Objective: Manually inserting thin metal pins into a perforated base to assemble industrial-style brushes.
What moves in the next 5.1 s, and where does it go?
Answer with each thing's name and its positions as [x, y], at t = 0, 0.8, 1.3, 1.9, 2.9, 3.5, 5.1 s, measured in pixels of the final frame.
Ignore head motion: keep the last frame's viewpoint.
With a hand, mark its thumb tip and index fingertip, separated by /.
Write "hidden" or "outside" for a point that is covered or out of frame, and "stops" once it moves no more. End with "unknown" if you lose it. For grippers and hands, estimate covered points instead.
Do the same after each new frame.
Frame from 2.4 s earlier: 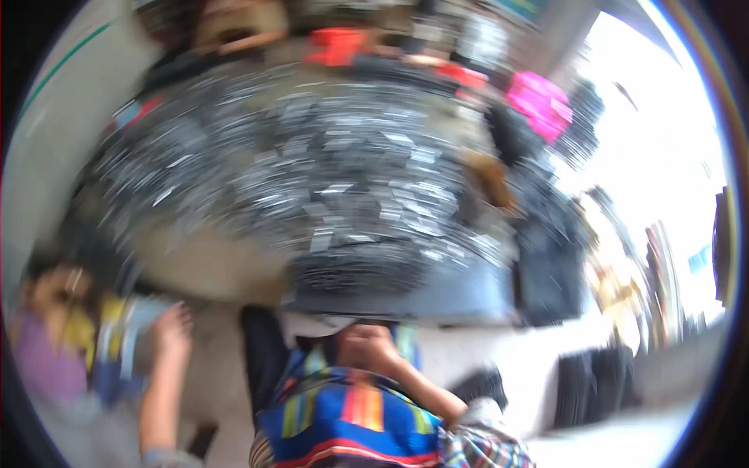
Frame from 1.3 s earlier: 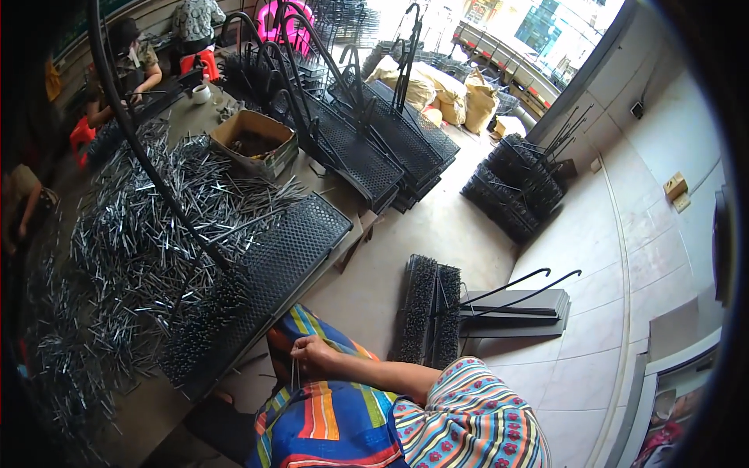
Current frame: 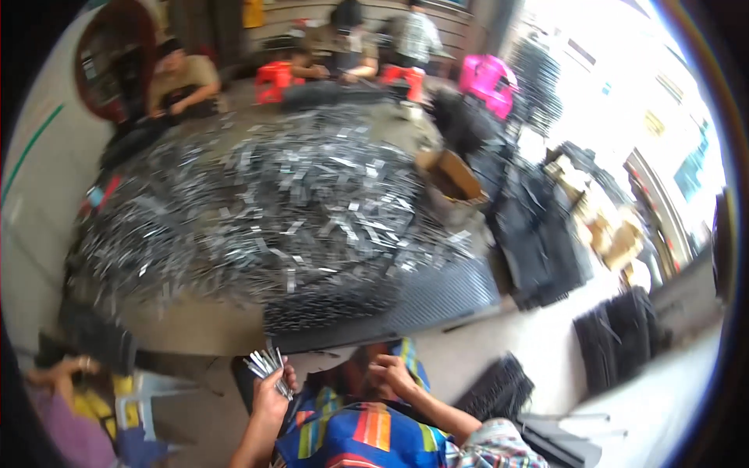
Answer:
bundle of thin metal pins: [268, 367] [322, 372] [328, 370] [324, 374] [301, 379] [202, 363] [182, 368]
single thin metal pin: hidden [364, 383] [365, 383] hidden [350, 374] [343, 374] [337, 377]
left hand: [281, 369]/[285, 361] [332, 377]/[337, 371] [339, 378]/[344, 370] [335, 382]/[339, 372] [310, 382]/[313, 378] [205, 354]/[208, 350] [185, 357]/[185, 353]
right hand: [371, 367]/[373, 373] [373, 367]/[374, 372] [374, 368]/[375, 372] [371, 372]/[372, 375] [356, 367]/[358, 365] [347, 373]/[348, 373] [344, 377]/[345, 375]

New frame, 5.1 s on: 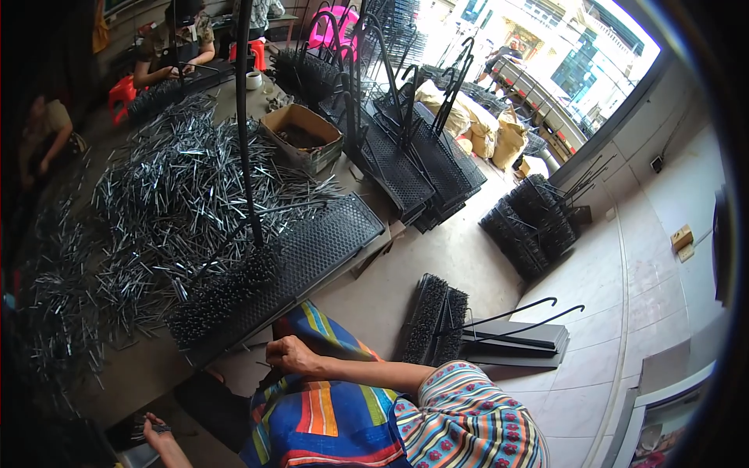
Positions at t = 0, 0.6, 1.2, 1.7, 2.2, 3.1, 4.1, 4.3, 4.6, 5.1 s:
bundle of thin metal pins: [147, 428] [152, 427] [159, 436] [180, 432] [203, 424] [223, 411] stops
single thin metal pin: [264, 364] [264, 364] [257, 368] hidden hidden [271, 379] [270, 382] hidden hidden hidden
left hand: [143, 416]/[142, 412] [146, 417]/[144, 413] [148, 422]/[146, 418] [182, 420]/[182, 417] [202, 416]/[202, 412] [225, 403]/[226, 401] stops

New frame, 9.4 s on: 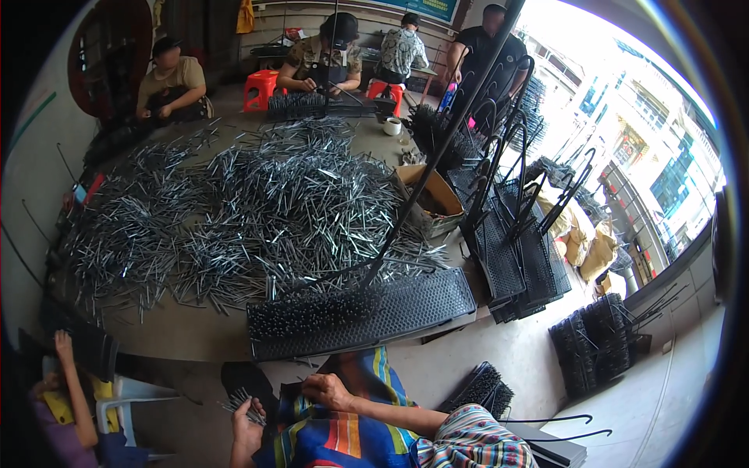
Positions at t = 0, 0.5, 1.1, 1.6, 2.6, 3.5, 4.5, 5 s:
bundle of thin metal pins: [243, 405] [244, 404] [246, 406] [268, 393] [208, 261] hidden hidden hidden
left hand: [248, 400]/[249, 399] [247, 400]/[248, 399] [252, 402]/[254, 400] [282, 397]/[282, 390] [210, 273]/[210, 272] [467, 361]/[483, 355] [437, 404]/[443, 405] [440, 420]/[446, 421]
right hand: [306, 392]/[305, 389] [306, 393]/[305, 389] [306, 390]/[306, 388] [300, 378]/[302, 382] [389, 382]/[389, 378] unknown

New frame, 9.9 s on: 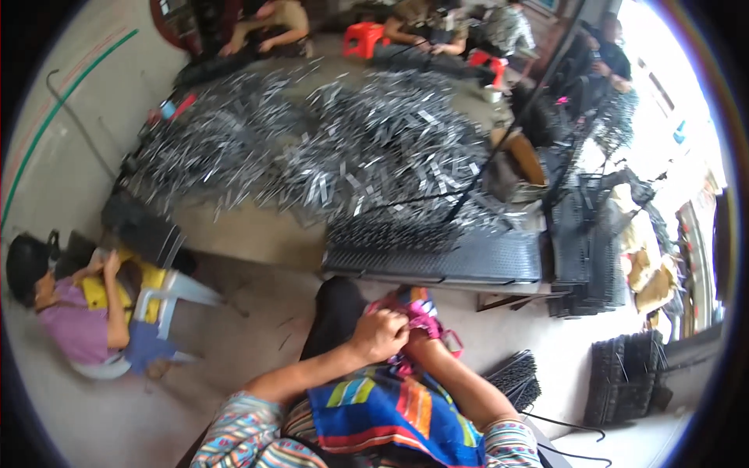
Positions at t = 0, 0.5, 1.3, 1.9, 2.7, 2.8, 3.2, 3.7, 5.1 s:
wad of banknotes: hidden hidden hidden [402, 305] [377, 310] [379, 313] [390, 313] [394, 309] [383, 304]
left hand: [409, 331]/[404, 329] [404, 328]/[400, 325] [394, 330]/[396, 319] [389, 300]/[387, 299] [368, 288]/[376, 295] [371, 290]/[380, 297] [387, 306]/[391, 299] [383, 308]/[390, 298] [376, 292]/[385, 290]
right hand: [406, 337]/[400, 328] [391, 341]/[389, 341] [404, 361]/[401, 346] [408, 307]/[408, 305] [394, 329]/[396, 329] [400, 309]/[404, 316] [414, 296]/[410, 312] [411, 307]/[412, 305] [396, 318]/[398, 312]

